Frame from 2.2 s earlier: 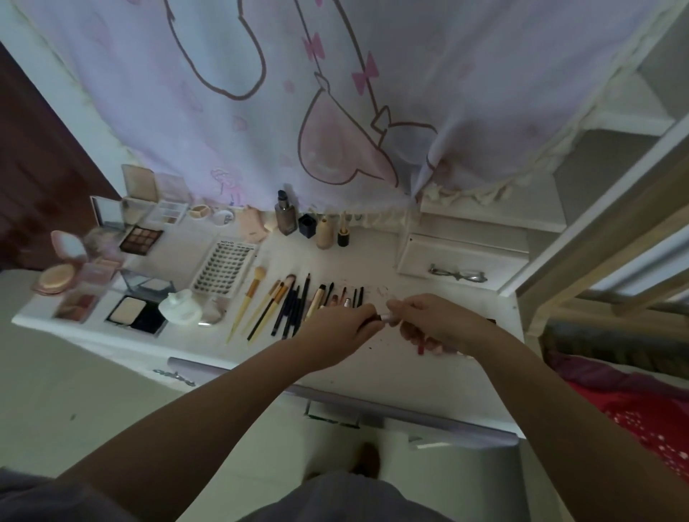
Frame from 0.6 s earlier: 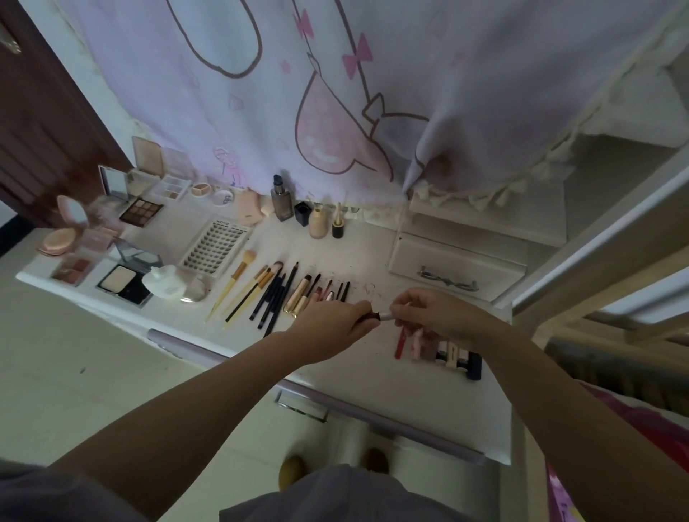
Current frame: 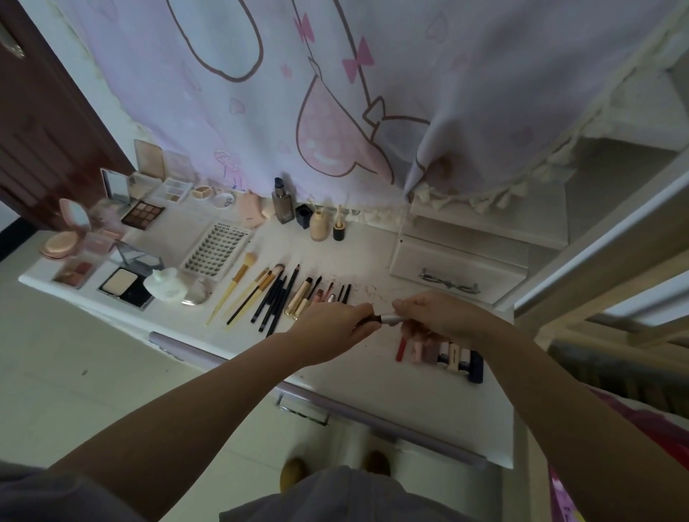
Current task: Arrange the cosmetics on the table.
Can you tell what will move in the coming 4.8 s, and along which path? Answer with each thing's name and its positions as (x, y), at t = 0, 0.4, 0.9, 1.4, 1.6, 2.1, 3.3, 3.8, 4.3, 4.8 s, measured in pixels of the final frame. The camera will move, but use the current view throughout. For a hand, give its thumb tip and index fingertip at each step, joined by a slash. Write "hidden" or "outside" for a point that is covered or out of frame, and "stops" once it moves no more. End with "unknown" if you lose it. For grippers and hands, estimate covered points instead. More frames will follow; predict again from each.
slim maroon lip gloss tube: (368, 320) (351, 315) (360, 318) (358, 323) (357, 321) (358, 314) stops
long lip wand with silver handle: (392, 319) (418, 314) (388, 314) (367, 313) stops
red liner pen: (403, 344) (403, 344) (403, 344) (403, 344) (403, 344) hidden (393, 348) (356, 344) (377, 346) (369, 319)
red pen cap: hidden (413, 307) (413, 307) (413, 307) (413, 307) hidden (406, 342) (389, 324) hidden hidden
left hand: (377, 320)/(363, 319) (349, 315)/(345, 316) (368, 300)/(353, 316) (369, 300)/(353, 305) (371, 291)/(358, 293) (405, 324)/(398, 323) (401, 344)/(396, 352) (372, 316)/(373, 323) (391, 307)/(376, 307) (413, 316)/(403, 316)
right hand: (389, 305)/(389, 323) (436, 314)/(438, 317) (393, 339)/(389, 335) (362, 323)/(367, 336) (380, 313)/(386, 324) (411, 294)/(417, 309) (397, 336)/(397, 360) (387, 323)/(383, 326) (397, 321)/(395, 335) (427, 308)/(430, 318)

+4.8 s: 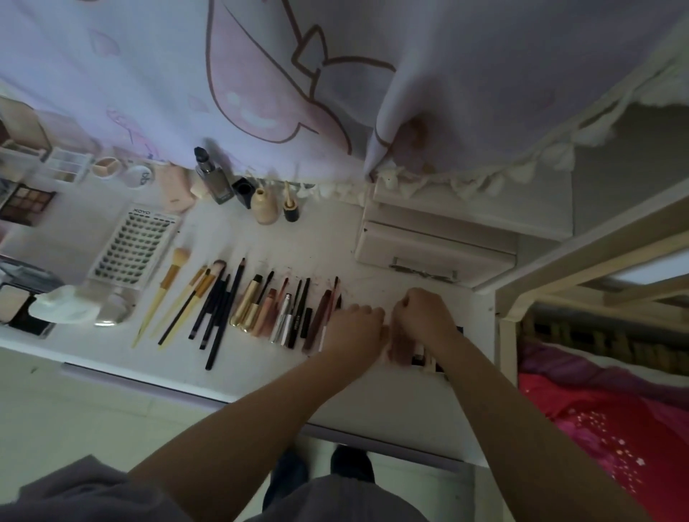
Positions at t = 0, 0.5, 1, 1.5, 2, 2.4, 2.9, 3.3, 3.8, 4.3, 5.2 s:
small pink lipstick: hidden (385, 316) (376, 360) (367, 301) (364, 287) (369, 291) stops
translucent peach lipstick cap: hidden hidden hidden (409, 300) (384, 285) (374, 291) stops
frosted pink lip gloss bottle: (402, 349) (402, 349) (402, 349) (402, 349) (402, 349) (402, 349) (392, 345) (381, 340) (349, 346) (345, 335) (358, 327)
lip gloss wand with pink cap: (405, 327) (405, 327) (405, 327) (405, 327) hidden hidden hidden hidden (380, 332) (375, 325) (386, 322)
left hand: (384, 316)/(373, 314) (381, 318)/(376, 308) (382, 356)/(374, 336) (364, 303)/(367, 295) (370, 289)/(368, 277) (385, 326)/(380, 317) (399, 327)/(387, 330) (390, 340)/(385, 346) (364, 345)/(354, 329) (358, 337)/(349, 324) (368, 330)/(360, 315)
right hand: (400, 303)/(403, 315) (379, 292)/(389, 324) (370, 330)/(382, 366) (406, 297)/(401, 303) (386, 288)/(383, 288) (401, 303)/(409, 303) (393, 294)/(401, 311) (384, 306)/(389, 339) (372, 308)/(376, 350) (369, 331)/(361, 322) (385, 307)/(374, 345)

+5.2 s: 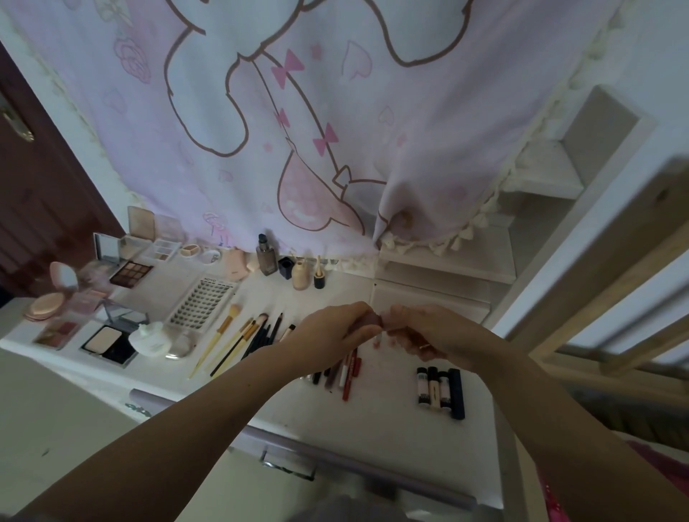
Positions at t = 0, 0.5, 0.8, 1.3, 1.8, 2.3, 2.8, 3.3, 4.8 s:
frosted pink lip gloss bottle: (370, 321) (367, 321) (366, 322) (366, 328) (371, 349) stops
lip gloss wand with pink cap: (389, 321) (385, 320) (385, 322) (386, 327) (393, 342) (414, 354) (410, 347) (391, 349) hidden
white lip tint bottle: (423, 392) (423, 392) (423, 392) (423, 392) (423, 392) hidden hidden hidden (388, 354)
left hand: (377, 324)/(372, 322) (373, 323)/(367, 324) (374, 325)/(367, 327) (373, 330)/(368, 334) (371, 336)/(359, 368) (371, 357)/(373, 355) (376, 352)/(369, 349) (374, 350)/(366, 348) (393, 355)/(397, 349)
right hand: (387, 304)/(381, 334) (384, 307)/(375, 321) (383, 313)/(376, 324) (380, 324)/(374, 325) (388, 336)/(384, 341) (415, 356)/(406, 358) (404, 352)/(405, 358) (386, 351)/(390, 347) (387, 342)/(391, 356)

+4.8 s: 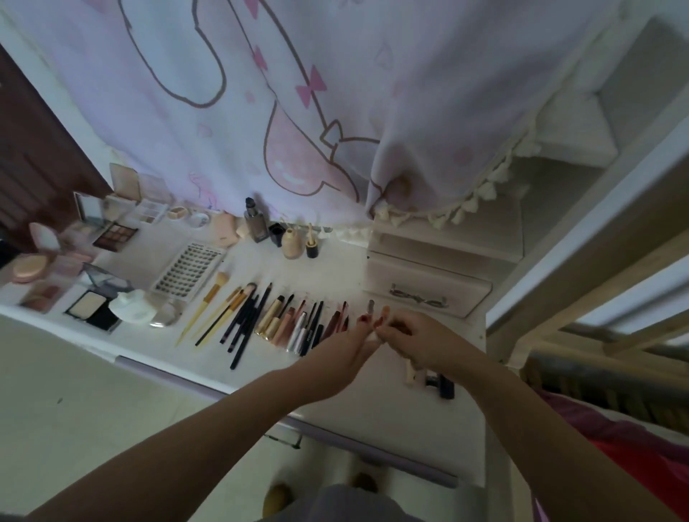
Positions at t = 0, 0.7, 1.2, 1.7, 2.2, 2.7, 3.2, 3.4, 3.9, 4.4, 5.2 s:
white lip tint bottle: (374, 336) (359, 324) (363, 328) (369, 332) (368, 339) (360, 344) (367, 343) stops
lip tint wand with black and silver cap: hidden (375, 323) (380, 326) (386, 332) (386, 338) (420, 339) (391, 343) (381, 346) stops
beige lip tint bottle: (410, 373) (410, 373) (410, 373) (410, 373) (410, 373) (410, 373) (410, 373) (410, 373) (410, 373) (335, 371) (358, 360)
lip tint wand with black cap: (413, 350) (413, 350) (413, 350) (413, 350) (413, 350) (413, 350) (413, 350) (413, 350) (413, 350) (345, 359) (373, 360)
left hand: (379, 337)/(384, 330) (367, 326)/(362, 325) (371, 329)/(368, 321) (375, 332)/(371, 325) (373, 338)/(373, 329) (364, 345)/(362, 339) (370, 349)/(363, 342) (368, 347)/(358, 348) (359, 360)/(340, 351) (338, 370)/(330, 374) (359, 355)/(372, 342)
right hand: (373, 323)/(377, 338) (372, 305)/(368, 329) (380, 314)/(375, 328) (386, 318)/(386, 339) (386, 330)/(388, 344) (422, 343)/(409, 342) (386, 346)/(388, 340) (377, 349)/(378, 342) (388, 363)/(390, 350) (376, 422)/(374, 400) (370, 344)/(374, 373)

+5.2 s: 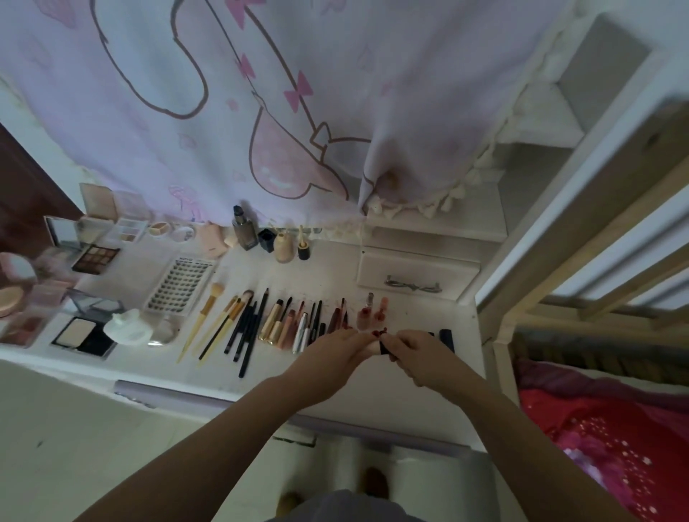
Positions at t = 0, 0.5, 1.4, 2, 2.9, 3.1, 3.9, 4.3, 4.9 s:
beige lip tint bottle: (371, 348) (375, 333) (379, 321) (362, 333) (360, 351) stops
lip tint wand with black cap: (385, 346) (391, 331) (398, 320) (416, 329) (376, 354) stops
white lip tint bottle: (431, 357) (431, 357) (431, 357) (431, 357) (431, 357) (431, 357) (421, 347) (426, 344) (417, 342)
left hand: (371, 344)/(380, 331) (374, 327)/(381, 312) (375, 318)/(383, 307) (367, 333)/(365, 337) (362, 352)/(356, 344) (362, 360)/(351, 345) (427, 341)/(412, 348) (432, 340)/(426, 348) (430, 341)/(417, 340)
right hand: (380, 332)/(387, 358) (390, 317)/(388, 325) (393, 305)/(391, 319) (409, 330)/(409, 329) (375, 361)/(378, 355) (375, 364)/(380, 353) (419, 319)/(422, 324) (419, 322)/(434, 334) (429, 321)/(437, 348)

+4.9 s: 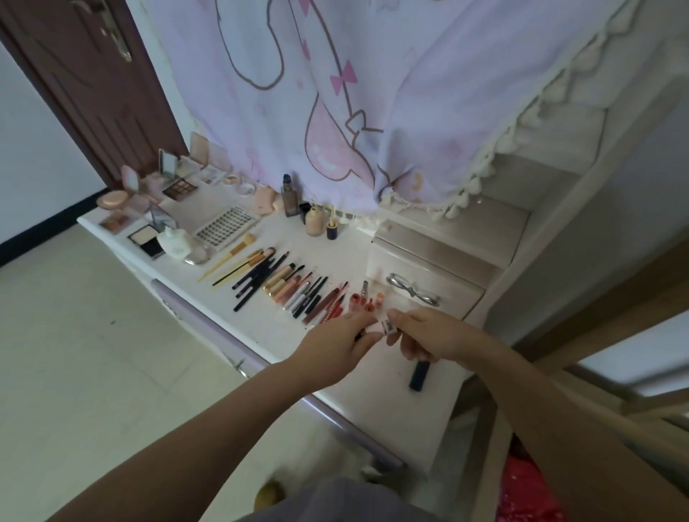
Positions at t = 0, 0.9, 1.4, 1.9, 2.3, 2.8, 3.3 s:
white lip tint bottle: (372, 328) (386, 352) (391, 335) (394, 322) stops
lip tint wand with black and silver cap: (390, 326) (442, 332) (413, 327) (406, 321) stops
navy lipstick tube: (419, 377) (419, 377) (419, 377) (419, 377) (410, 369) (383, 365) (374, 359)
navy lipstick cap: (426, 350) (426, 350) hidden hidden hidden (399, 362) (437, 353)
left hand: (379, 329)/(374, 328) (392, 353)/(389, 349) (396, 333)/(391, 330) (396, 336)/(386, 329) (417, 367)/(403, 364) (401, 370)/(392, 368) (383, 359)/(383, 352)
right hand: (382, 308)/(383, 337) (436, 337)/(429, 330) (410, 332)/(409, 322) (415, 333)/(419, 320) (412, 350)/(418, 360) (391, 359)/(393, 371) (431, 358)/(426, 353)

